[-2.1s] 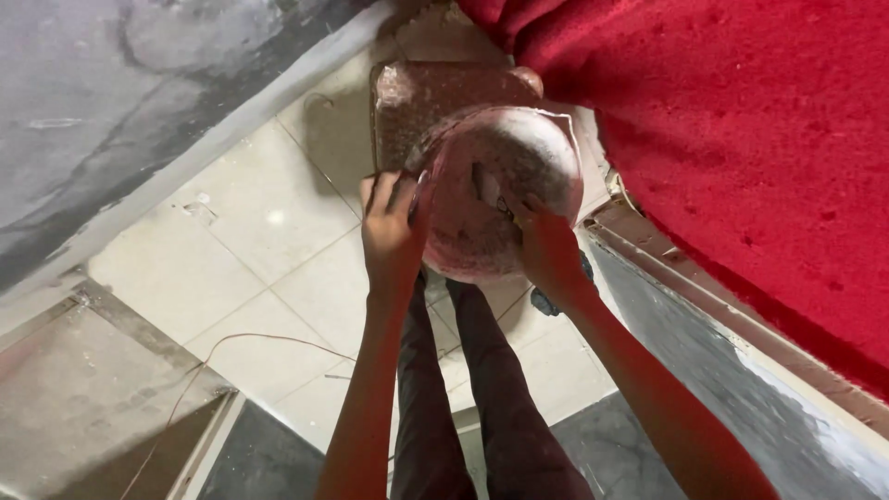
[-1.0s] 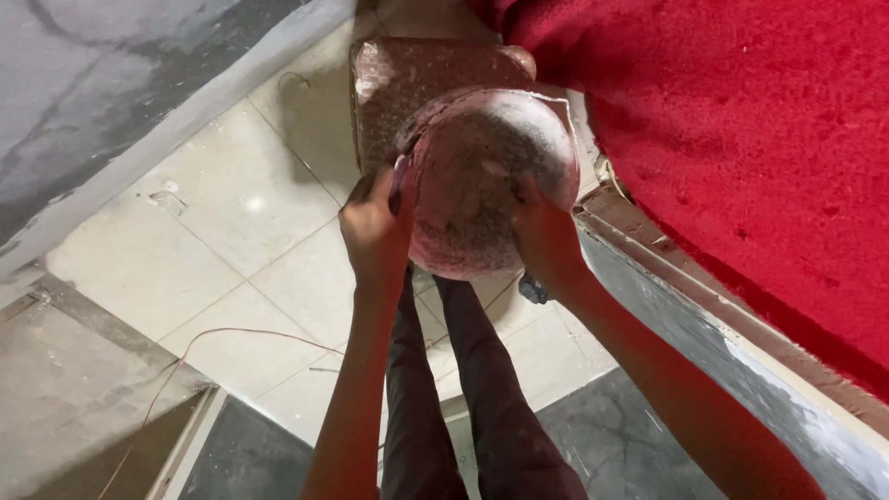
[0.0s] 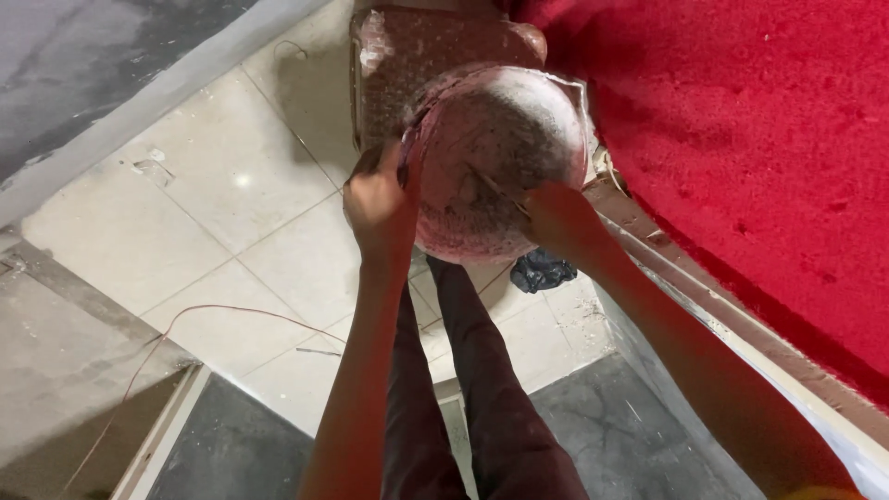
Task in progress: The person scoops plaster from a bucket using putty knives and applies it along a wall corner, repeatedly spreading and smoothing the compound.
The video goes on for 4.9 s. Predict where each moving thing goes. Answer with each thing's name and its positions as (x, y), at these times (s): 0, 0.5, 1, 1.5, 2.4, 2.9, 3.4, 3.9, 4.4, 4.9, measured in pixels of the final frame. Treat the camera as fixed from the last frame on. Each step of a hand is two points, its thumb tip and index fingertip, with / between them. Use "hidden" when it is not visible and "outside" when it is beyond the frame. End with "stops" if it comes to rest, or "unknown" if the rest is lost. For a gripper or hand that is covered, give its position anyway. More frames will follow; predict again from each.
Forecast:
putty knife with black and yellow handle: (510, 200) (520, 171) (503, 198) (506, 187) (527, 205) (558, 207) hidden hidden hidden hidden
wide maroon plastic scraper: (410, 144) (409, 144) (406, 150) (402, 150) (380, 190) (337, 214) hidden hidden hidden hidden
left hand: (410, 158)/(397, 139) (410, 156)/(400, 142) (408, 163)/(393, 146) (407, 151)/(394, 150) (366, 192)/(359, 201) (324, 257)/(302, 242) unknown
right hand: (529, 220)/(515, 190) (528, 193)/(528, 162) (502, 213)/(496, 178) (515, 206)/(515, 177) (547, 236)/(534, 212) (625, 277)/(572, 208) unknown

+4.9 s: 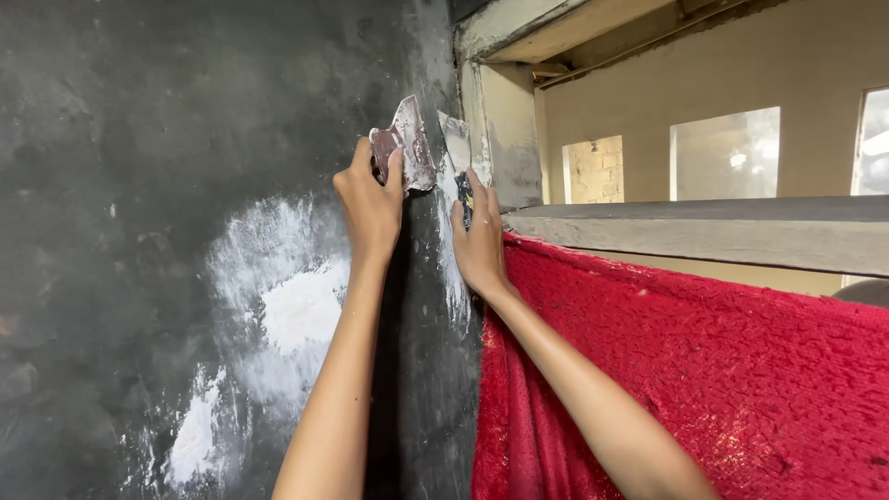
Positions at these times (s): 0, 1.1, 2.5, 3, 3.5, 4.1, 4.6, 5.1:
putty knife with black and yellow handle: (461, 172) (455, 183) (447, 190) (449, 184) (452, 184) (474, 200) (486, 210) (464, 249)
wide maroon plastic scraper: (404, 149) (401, 154) (400, 177) (401, 184) (405, 184) (406, 180) (385, 171) (429, 293)
left hand: (397, 149)/(378, 138) (390, 155)/(374, 148) (395, 176)/(379, 169) (396, 187)/(378, 176) (401, 188)/(381, 174) (401, 184)/(382, 178) (374, 176)/(361, 182) (425, 306)/(406, 308)
right hand: (457, 203)/(471, 167) (453, 212)/(465, 179) (445, 217)/(457, 185) (450, 211)/(457, 177) (452, 209)/(461, 176) (477, 212)/(461, 227) (482, 231)/(494, 219) (464, 311)/(477, 276)

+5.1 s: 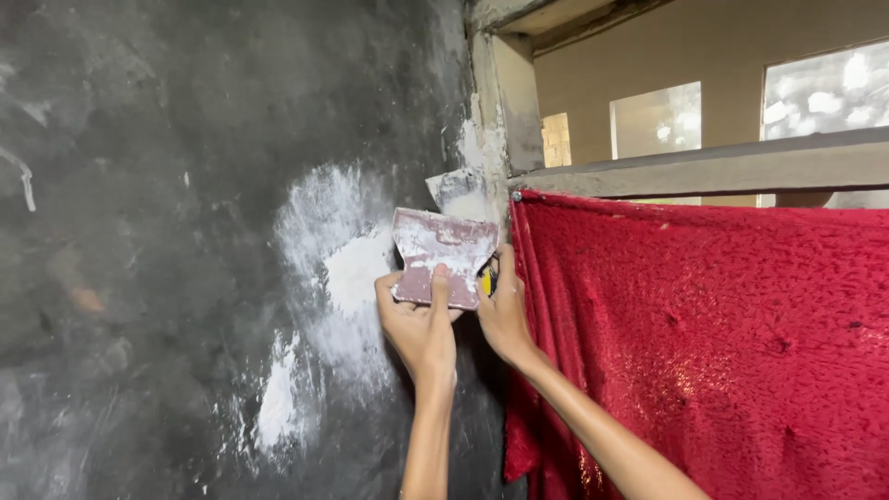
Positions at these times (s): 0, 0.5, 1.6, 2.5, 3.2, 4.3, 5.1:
putty knife with black and yellow handle: (472, 212) (513, 430) outside outside outside outside outside
wide maroon plastic scraper: (442, 257) (500, 471) outside outside outside outside outside
left hand: (439, 270)/(417, 273) (497, 486)/(492, 492) outside outside outside outside outside
right hand: (473, 276)/(486, 240) outside/(533, 471) outside outside outside outside outside

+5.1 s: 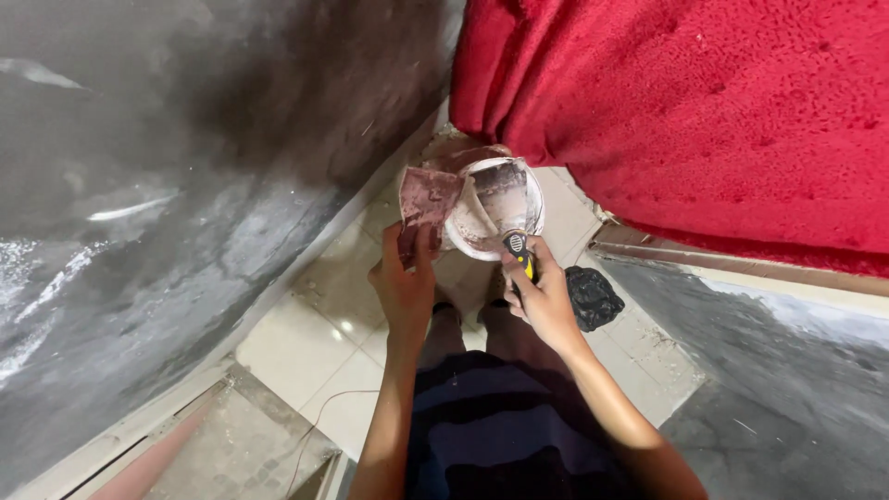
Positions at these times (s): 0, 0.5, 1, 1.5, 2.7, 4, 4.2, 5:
putty knife with black and yellow handle: (513, 235) (485, 238) (500, 236) (515, 175) hidden hidden hidden hidden
wide maroon plastic scraper: (425, 208) (433, 212) (424, 218) (377, 172) hidden hidden hidden hidden
left hand: (427, 231)/(415, 224) (441, 234)/(427, 227) (428, 239)/(416, 233) (378, 194)/(366, 183) unknown
right hand: (507, 261)/(507, 253) (477, 263)/(479, 257) (503, 259)/(496, 253) (526, 209)/(508, 191) unknown

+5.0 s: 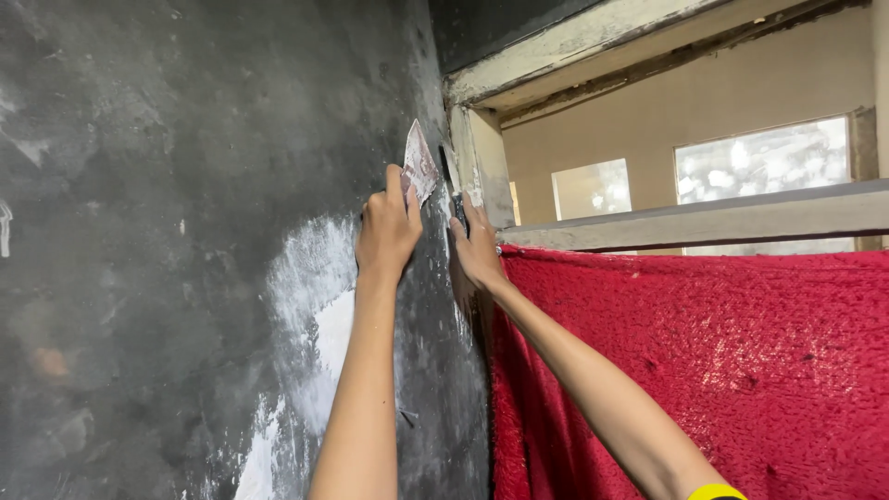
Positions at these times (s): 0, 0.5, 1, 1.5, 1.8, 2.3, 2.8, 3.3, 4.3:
putty knife with black and yellow handle: (456, 194) (455, 193) (457, 195) (459, 189) (475, 191) (475, 189) (489, 209) (505, 423) outside
wide maroon plastic scraper: (418, 167) (419, 168) (421, 175) (421, 175) (422, 177) (425, 184) (424, 184) (433, 438) outside
left hand: (411, 189)/(397, 173) (412, 193)/(398, 179) (414, 200)/(401, 185) (415, 201)/(401, 186) (414, 202)/(402, 188) (417, 207)/(405, 193) (416, 207)/(405, 194) (435, 456)/(424, 452) outside
right hand: (453, 219)/(467, 189) (454, 218)/(466, 189) (457, 215)/(467, 190) (462, 210)/(471, 185) (476, 210)/(478, 192) (477, 202)/(479, 187) (496, 229)/(495, 216) (514, 446)/(508, 434) outside

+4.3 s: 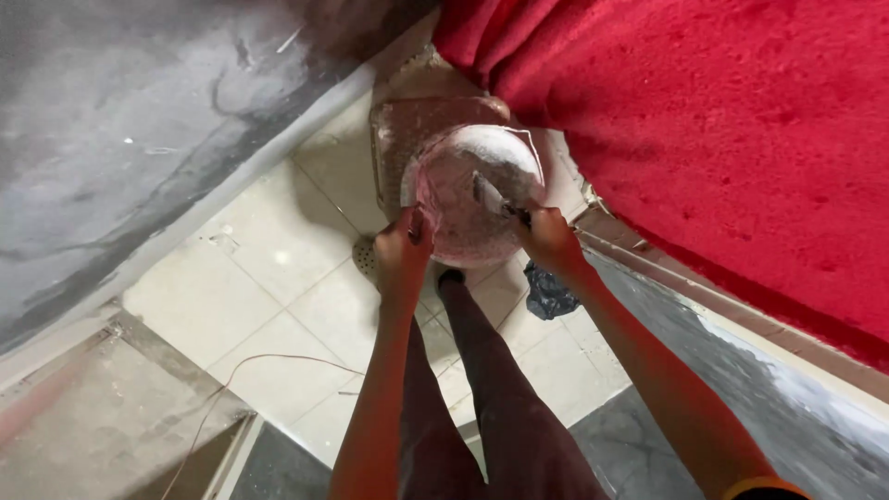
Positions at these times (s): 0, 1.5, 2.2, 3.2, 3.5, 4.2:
putty knife with black and yellow handle: (504, 207) (480, 202) (482, 205) (489, 207) (481, 207) (496, 214)
wide maroon plastic scraper: (421, 206) (428, 174) (431, 176) (425, 180) (433, 171) (439, 169)
left hand: (426, 219)/(422, 217) (427, 184)/(424, 181) (427, 185)/(424, 177) (419, 186)/(419, 174) (420, 176)/(417, 160) (422, 173)/(422, 154)
right hand: (515, 220)/(518, 208) (499, 215)/(498, 206) (499, 224)/(505, 219) (499, 222)/(497, 213) (486, 222)/(490, 209) (510, 224)/(506, 214)

